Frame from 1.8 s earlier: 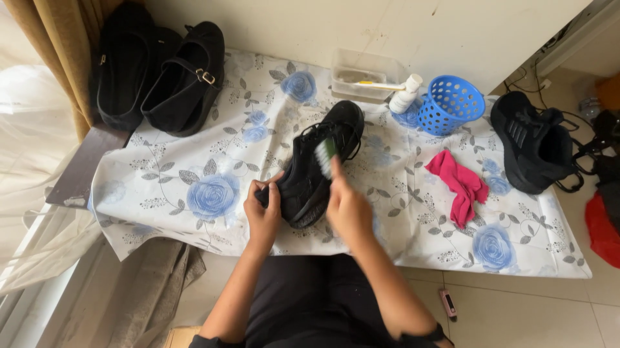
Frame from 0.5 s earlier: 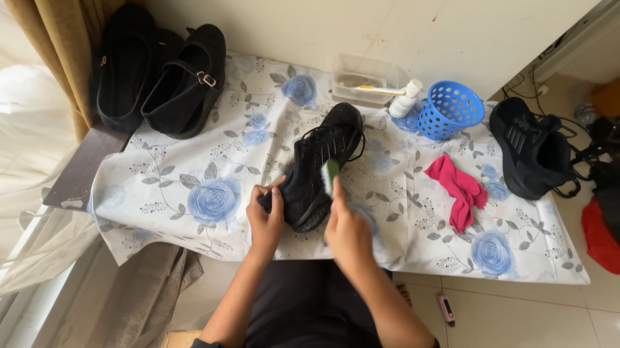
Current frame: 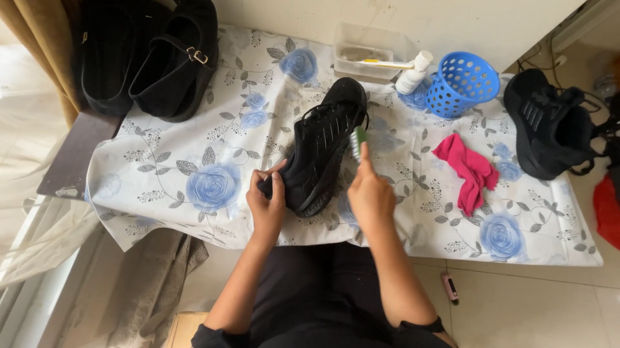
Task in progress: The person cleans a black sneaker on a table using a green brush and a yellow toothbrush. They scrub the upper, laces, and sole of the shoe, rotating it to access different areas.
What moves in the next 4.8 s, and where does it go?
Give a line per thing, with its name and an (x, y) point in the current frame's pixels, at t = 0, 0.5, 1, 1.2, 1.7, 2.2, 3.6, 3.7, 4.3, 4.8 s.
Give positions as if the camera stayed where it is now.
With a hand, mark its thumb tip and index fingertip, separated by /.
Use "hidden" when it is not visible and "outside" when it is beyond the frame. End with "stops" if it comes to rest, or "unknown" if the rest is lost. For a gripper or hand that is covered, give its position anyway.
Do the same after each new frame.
black lace-up sneaker: (323, 145) (314, 138) (316, 138) (322, 138) (328, 147) (327, 146) (320, 149) (317, 145) (311, 143) (306, 143)
green brush: (359, 147) (361, 147) (363, 147) (364, 147) (388, 164) (340, 164) (356, 149) (330, 182) (336, 165) (324, 192)
left hand: (273, 173)/(274, 187) (263, 168)/(266, 181) (266, 166)/(267, 181) (271, 166)/(270, 182) (278, 172)/(276, 187) (279, 174)/(276, 187) (265, 166)/(265, 182) (259, 166)/(262, 181) (255, 166)/(258, 179) (295, 203)/(266, 151)
right hand: (359, 176)/(363, 144) (354, 126)/(344, 106) (343, 131)/(340, 127) (371, 161)/(384, 144) (384, 186)/(394, 167) (347, 178)/(348, 182) (357, 164)/(369, 163) (331, 194)/(340, 187) (334, 185)/(351, 189) (330, 207)/(346, 205)

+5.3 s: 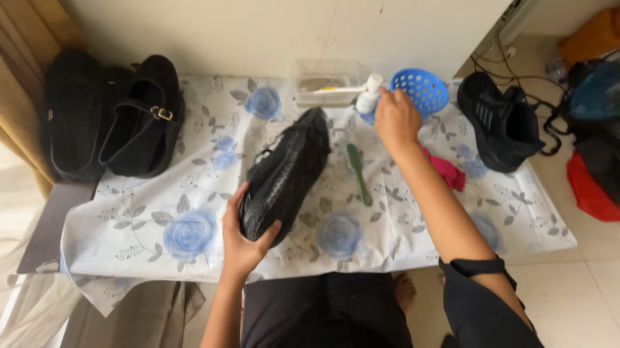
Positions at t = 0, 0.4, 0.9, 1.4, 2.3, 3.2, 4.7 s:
black lace-up sneaker: (287, 174) (311, 190) (305, 192) (307, 196) (306, 194) (309, 196) (306, 191)
yellow and white toothbrush: (335, 89) (331, 91) (343, 94) (332, 236) (353, 218) (362, 211) (351, 255)
left hand: (276, 225)/(243, 182) (292, 237)/(271, 191) (288, 233)/(272, 197) (293, 241)/(268, 200) (294, 246)/(268, 202) (298, 249)/(271, 206) (301, 257)/(293, 224)
right hand: (381, 100)/(382, 90) (345, 95)/(344, 91) (359, 117)/(350, 91) (343, 259)/(347, 242) (359, 237)/(368, 243) (375, 228)/(386, 235) (382, 260)/(377, 268)

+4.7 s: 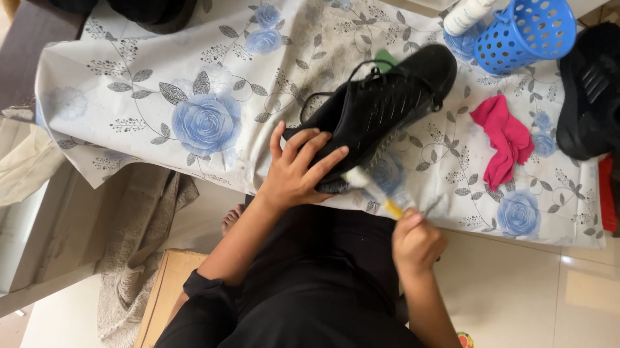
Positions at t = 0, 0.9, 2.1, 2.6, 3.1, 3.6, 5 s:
black lace-up sneaker: (378, 111) (382, 106) (391, 103) (398, 104) (397, 102) (390, 99) (383, 101)
yellow and white toothbrush: (386, 201) (381, 197) (399, 161) (396, 158) (414, 145) (407, 172) (426, 131)
left hand: (345, 191)/(347, 149) (353, 180)/(345, 128) (353, 185)/(349, 130) (359, 179)/(353, 131) (361, 179)/(352, 128) (358, 175)/(346, 122) (354, 171)/(333, 119)
right hand: (420, 216)/(406, 222) (412, 210)/(399, 215) (439, 154)/(447, 157) (430, 149)/(437, 151) (444, 135)/(451, 136) (447, 175)/(441, 177) (453, 145)/(442, 163)

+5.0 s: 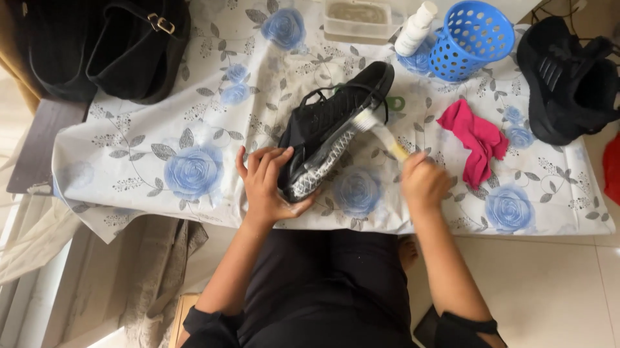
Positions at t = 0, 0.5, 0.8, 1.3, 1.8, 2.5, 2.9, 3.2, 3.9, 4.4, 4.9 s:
black lace-up sneaker: (331, 129) (330, 129) (326, 131) (338, 147) (335, 133) (328, 125) (327, 123) (334, 126) (339, 125) (338, 129) (339, 119)
yellow and white toothbrush: (393, 146) (371, 149) (391, 123) (369, 158) (380, 136) (387, 167) (357, 171) (388, 145) (394, 149) (380, 178) (380, 187)
left hand: (320, 194)/(291, 151) (318, 192)/(289, 149) (314, 193)/(284, 149) (320, 194)/(291, 159) (306, 159)/(290, 133) (316, 186)/(285, 136) (312, 189)/(291, 139) (311, 195)/(298, 143) (314, 190)/(298, 142) (312, 195)/(298, 142) (319, 179)/(289, 117)
right hand: (420, 154)/(415, 172) (397, 156)/(394, 169) (416, 137)/(410, 160) (390, 170)/(385, 191) (394, 154)/(390, 174) (405, 191)/(396, 197) (376, 188)/(374, 193) (398, 162)/(397, 175) (402, 170)/(398, 184) (386, 197)/(378, 200) (384, 205)/(388, 214)

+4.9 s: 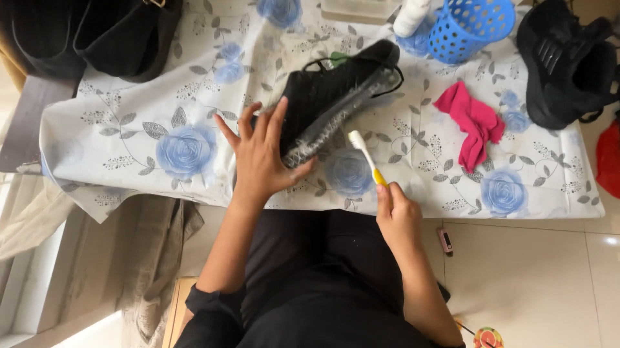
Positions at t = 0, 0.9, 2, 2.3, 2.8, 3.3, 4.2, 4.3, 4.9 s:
black lace-up sneaker: (334, 99) (334, 106) (338, 108) (332, 109) (330, 115) (335, 114) (320, 109) (323, 106) (329, 106)
yellow and white toothbrush: (375, 171) (363, 148) (375, 144) (401, 116) (403, 116) (353, 165) (334, 188) (328, 189) (329, 198)
left hand: (313, 161)/(283, 96) (314, 164)/(295, 110) (317, 170)/(296, 113) (314, 169)/(294, 114) (317, 174)/(295, 119) (319, 175)/(300, 121) (303, 177)/(258, 115) (302, 175)/(259, 114) (304, 183)/(268, 116)
right hand: (379, 188)/(383, 198) (360, 165)/(374, 171) (371, 168)/(387, 174) (396, 136)/(402, 152) (399, 136)/(408, 151) (354, 187)/(365, 193) (335, 207)/(349, 210) (332, 206)/(347, 204) (329, 215)/(347, 217)

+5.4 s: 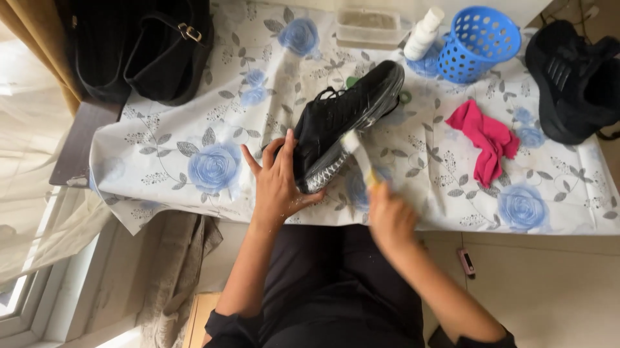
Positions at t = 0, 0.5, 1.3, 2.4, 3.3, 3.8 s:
black lace-up sneaker: (344, 123) (344, 122) (341, 118) (342, 122) (342, 126) (367, 141)
yellow and white toothbrush: (367, 174) (388, 151) (351, 176) (376, 162) (378, 201) (409, 179)
left hand: (325, 190)/(288, 130) (328, 190)/(289, 129) (325, 187)/(284, 125) (324, 189)/(288, 129) (331, 196)/(311, 136) (409, 114)/(368, 55)
right hand: (371, 187)/(383, 190) (390, 165)/(404, 171) (353, 196)/(365, 196) (383, 183)/(392, 185) (383, 222)/(386, 236) (409, 204)/(397, 200)

